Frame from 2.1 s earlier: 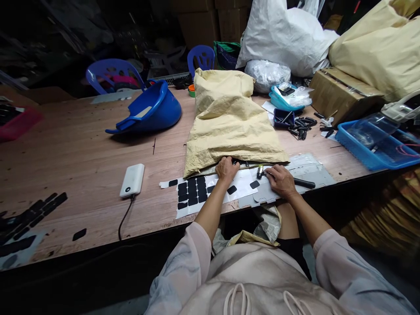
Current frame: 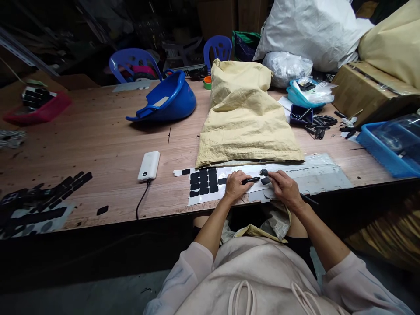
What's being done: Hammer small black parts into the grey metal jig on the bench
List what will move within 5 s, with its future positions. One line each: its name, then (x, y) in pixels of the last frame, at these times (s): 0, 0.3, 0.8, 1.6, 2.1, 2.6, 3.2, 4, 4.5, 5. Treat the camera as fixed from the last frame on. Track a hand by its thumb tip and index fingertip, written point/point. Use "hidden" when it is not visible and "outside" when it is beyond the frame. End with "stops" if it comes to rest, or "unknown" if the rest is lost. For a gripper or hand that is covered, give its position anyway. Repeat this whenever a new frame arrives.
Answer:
small hammer with black handle: (287, 186) (297, 180) (298, 181) (298, 181) (298, 181) (298, 180) (298, 180) (279, 190) (287, 189) (297, 183)
slim black part: (250, 180) (250, 181) (250, 181) (255, 210) hidden hidden hidden hidden hidden hidden
slim black part: hidden hidden hidden hidden hidden (256, 157) (252, 178) (249, 180) (252, 179) (254, 180)
left hand: (251, 182)/(252, 179) (251, 184)/(252, 179) (250, 183)/(251, 179) (258, 209)/(260, 206) (244, 156)/(246, 149) (251, 157)/(249, 156) (251, 182)/(252, 178) (252, 182)/(253, 179) (252, 182)/(254, 178) (250, 185)/(253, 178)
right hand: (270, 178)/(264, 173) (279, 173)/(275, 170) (279, 174)/(276, 171) (279, 174)/(276, 171) (279, 174)/(276, 171) (279, 174)/(276, 171) (279, 173)/(276, 171) (262, 183)/(256, 178) (269, 179)/(264, 174) (279, 173)/(275, 171)

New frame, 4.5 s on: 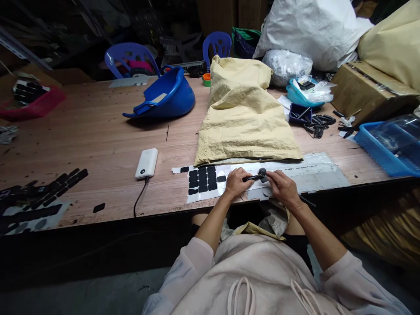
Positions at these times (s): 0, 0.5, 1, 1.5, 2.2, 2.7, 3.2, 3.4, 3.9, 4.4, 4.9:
small hammer with black handle: (286, 187) (296, 182) (295, 182) (295, 183) (296, 183) (296, 182) (295, 183) (295, 183) (295, 183) (296, 182) (281, 190)
slim black part: (251, 178) (253, 178) (252, 178) (252, 179) (255, 202) hidden hidden hidden hidden hidden hidden
slim black part: hidden hidden hidden hidden hidden hidden hidden hidden (252, 163) (250, 179) (249, 179)
left hand: (251, 180)/(253, 177) (249, 183)/(252, 177) (250, 183)/(252, 176) (248, 184)/(252, 176) (253, 205)/(255, 200) (251, 191)/(254, 190) (249, 153)/(250, 148) (257, 151)/(254, 155) (251, 168)/(251, 167) (250, 182)/(251, 178) (251, 181)/(253, 178)
right hand: (268, 177)/(263, 173) (278, 172)/(274, 169) (276, 173)/(274, 170) (276, 173)/(274, 170) (276, 173)/(274, 170) (277, 173)/(274, 170) (276, 174)/(273, 171) (276, 174)/(273, 170) (276, 174)/(274, 171) (277, 172)/(274, 169) (263, 180)/(257, 175)

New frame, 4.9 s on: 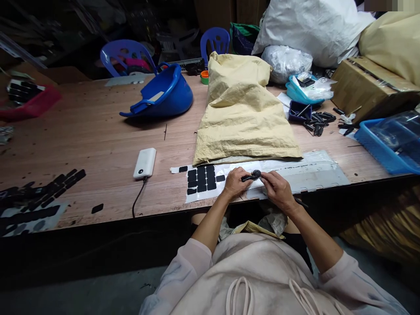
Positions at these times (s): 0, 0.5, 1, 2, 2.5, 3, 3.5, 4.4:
small hammer with black handle: (280, 189) (283, 189) (298, 181) (298, 181) (298, 181) (298, 181) (298, 181) (280, 190)
left hand: (251, 180)/(252, 177) (251, 180)/(253, 176) (249, 182)/(252, 176) (250, 219)/(253, 217) (241, 157)/(245, 155) (249, 151)/(247, 150) (249, 176)/(250, 174) (251, 179)/(251, 176)
right hand: (262, 179)/(256, 174) (265, 178)/(260, 174) (279, 169)/(276, 166) (279, 171)/(277, 168) (279, 171)/(277, 168) (279, 172)/(277, 169) (279, 171)/(277, 168) (262, 179)/(256, 172)

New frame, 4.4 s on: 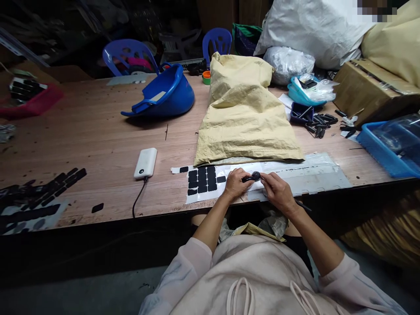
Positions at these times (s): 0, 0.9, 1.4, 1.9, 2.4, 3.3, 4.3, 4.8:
small hammer with black handle: (281, 192) (294, 186) (295, 178) (295, 179) (294, 178) (295, 178) (296, 178) (288, 183)
slim black part: (249, 179) (253, 178) (251, 179) (253, 201) hidden hidden hidden hidden
left hand: (252, 180)/(252, 178) (251, 181)/(252, 178) (250, 182)/(250, 179) (251, 202)/(251, 200) (248, 219)/(251, 215) (243, 154)/(244, 143) (249, 182)/(250, 176) (248, 181)/(246, 177)
right hand: (263, 180)/(257, 174) (274, 173)/(270, 167) (276, 171)/(273, 168) (275, 171)/(273, 168) (275, 171)/(272, 168) (276, 171)/(273, 169) (277, 171)/(274, 168) (273, 173)/(267, 168)

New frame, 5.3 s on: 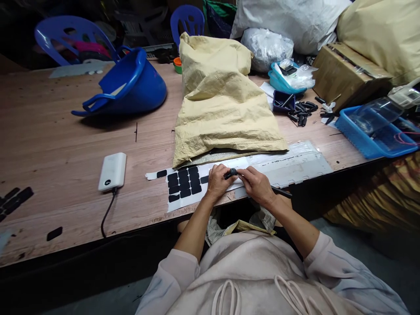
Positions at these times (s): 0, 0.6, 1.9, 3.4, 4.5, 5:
small hammer with black handle: (260, 183) (268, 179) (282, 168) (283, 168) (267, 181) (271, 180)
slim black part: (228, 175) (235, 173) (245, 200) hidden hidden hidden
left hand: (237, 174)/(233, 174) (236, 176)/(234, 174) (242, 204)/(243, 198) (237, 180)/(234, 178) (240, 178)/(237, 174) (239, 177)/(238, 174)
right hand: (241, 175)/(235, 172) (250, 170)/(245, 165) (263, 161)/(261, 159) (263, 161)/(261, 159) (248, 173)/(242, 169) (251, 171)/(245, 166)

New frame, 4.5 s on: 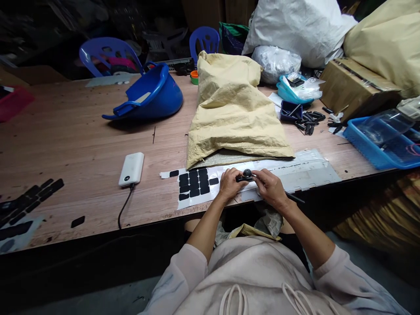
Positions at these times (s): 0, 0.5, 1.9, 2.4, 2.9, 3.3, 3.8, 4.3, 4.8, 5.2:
small hammer with black handle: (273, 186) (277, 185) (291, 176) (291, 176) (291, 176) (291, 177) (291, 175) (281, 184) (275, 188) (281, 187)
slim black part: (243, 179) (246, 179) (252, 219) hidden hidden hidden hidden hidden hidden hidden
slim black part: hidden hidden hidden hidden hidden (220, 158) (246, 179) (245, 179) (242, 178) (246, 178)
left hand: (246, 182)/(244, 178) (246, 182)/(245, 178) (250, 221)/(249, 219) (234, 174)/(234, 176) (221, 149)/(218, 149) (223, 159)/(220, 160) (245, 182)/(244, 179) stops
right hand: (254, 177)/(248, 173) (258, 175)/(251, 171) (272, 168)/(270, 165) (272, 167)/(270, 165) (272, 168)/(270, 165) (272, 168)/(270, 166) (273, 168)/(270, 165) (263, 170)/(257, 166) (254, 178)/(248, 175) (261, 175)/(256, 171)

